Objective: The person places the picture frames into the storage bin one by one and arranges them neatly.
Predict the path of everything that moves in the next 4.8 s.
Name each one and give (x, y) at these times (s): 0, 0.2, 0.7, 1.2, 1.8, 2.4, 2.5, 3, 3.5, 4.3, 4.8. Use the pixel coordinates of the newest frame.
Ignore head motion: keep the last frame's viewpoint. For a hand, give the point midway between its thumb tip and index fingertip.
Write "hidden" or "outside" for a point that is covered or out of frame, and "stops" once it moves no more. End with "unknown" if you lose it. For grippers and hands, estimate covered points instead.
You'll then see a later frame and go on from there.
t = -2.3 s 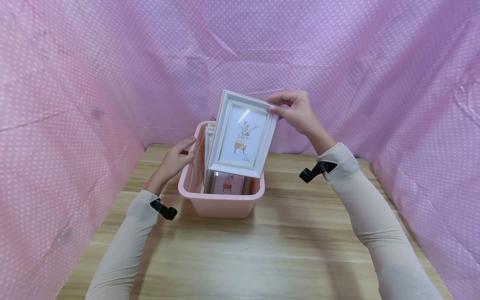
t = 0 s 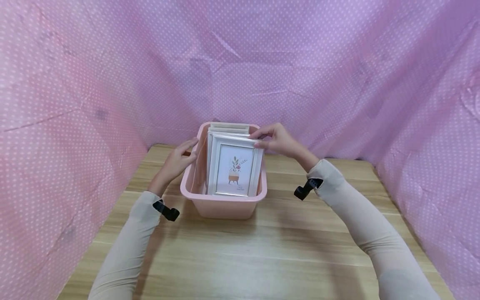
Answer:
white picture frame with plant print: (235, 168) (235, 170) (234, 173) (233, 172) (234, 178) (235, 185) (235, 185) (234, 183) (232, 179) stops
right hand: (250, 143) (249, 145) (247, 150) (247, 150) (248, 156) (249, 162) (249, 162) (248, 161) (245, 156) stops

